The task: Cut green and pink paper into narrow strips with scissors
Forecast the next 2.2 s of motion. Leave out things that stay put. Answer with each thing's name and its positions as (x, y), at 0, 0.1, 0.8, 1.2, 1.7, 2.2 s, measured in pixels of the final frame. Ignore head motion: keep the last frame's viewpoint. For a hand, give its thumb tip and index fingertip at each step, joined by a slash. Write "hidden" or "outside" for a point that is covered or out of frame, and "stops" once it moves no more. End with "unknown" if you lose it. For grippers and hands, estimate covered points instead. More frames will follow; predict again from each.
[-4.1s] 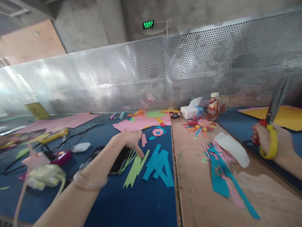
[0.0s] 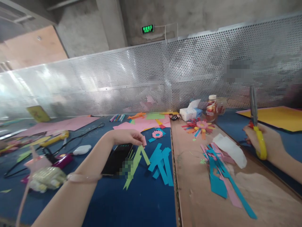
scissors with yellow and red handles: hidden (255, 128) (251, 128) (249, 127) (248, 127) (247, 128)
light green paper strip with notched end: (137, 160) (137, 159) (143, 163) (146, 166) (144, 171) (141, 175)
left hand: (143, 146)/(144, 147) (143, 146)/(144, 149) (149, 147)/(149, 149) (147, 150)/(148, 150) (147, 151)/(148, 148) (143, 158)/(148, 150)

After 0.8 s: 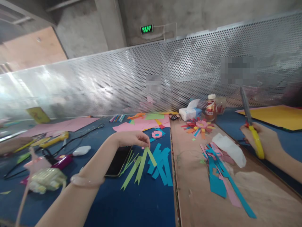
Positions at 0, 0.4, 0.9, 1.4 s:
light green paper strip with notched end: (143, 163) (145, 167) (143, 171) (141, 175)
left hand: (149, 148)/(148, 149) (146, 150)/(147, 151) (146, 152)/(148, 148) (143, 158)/(147, 151)

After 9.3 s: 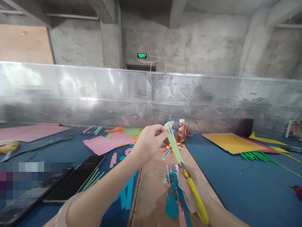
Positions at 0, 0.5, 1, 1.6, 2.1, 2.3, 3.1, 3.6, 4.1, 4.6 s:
scissors with yellow and red handles: hidden hidden (191, 165) (191, 161) (190, 161) (191, 158) (197, 146) (194, 163) (189, 165) (186, 167)
light green paper strip with notched end: (174, 145) (167, 139) (156, 130) (150, 148) (148, 151) (151, 149) (148, 140) (168, 139) (173, 138) (173, 141)
left hand: (171, 131)/(170, 138) (165, 126)/(163, 132) (155, 120)/(153, 125) (155, 135)/(152, 140) (154, 140)/(151, 144) (157, 138)/(153, 141) (153, 126)/(153, 129) (165, 128)/(162, 128) (165, 124)/(163, 131) (171, 129)/(165, 133)

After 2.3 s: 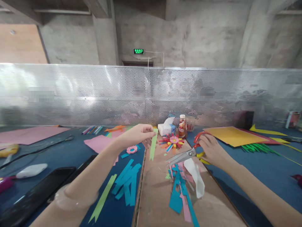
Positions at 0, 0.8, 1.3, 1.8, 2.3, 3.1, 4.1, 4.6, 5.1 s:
scissors with yellow and red handles: (193, 153) (199, 141) (197, 157) (192, 159) (189, 162) (188, 165) (188, 166) (188, 166) hidden
light green paper strip with notched end: (153, 145) (149, 137) (170, 135) (175, 133) (176, 137) (177, 141) stops
left hand: (159, 134)/(155, 138) (154, 122)/(154, 125) (166, 124)/(163, 124) (167, 119)/(164, 127) (173, 125)/(167, 129) (175, 128)/(171, 133) (173, 130)/(172, 135) stops
right hand: (199, 150)/(197, 143) (194, 145)/(202, 137) (186, 150)/(187, 154) (181, 157)/(179, 150) (181, 160)/(177, 161) (179, 162)/(178, 169) (183, 161)/(182, 173) (183, 165)/(185, 176) unknown

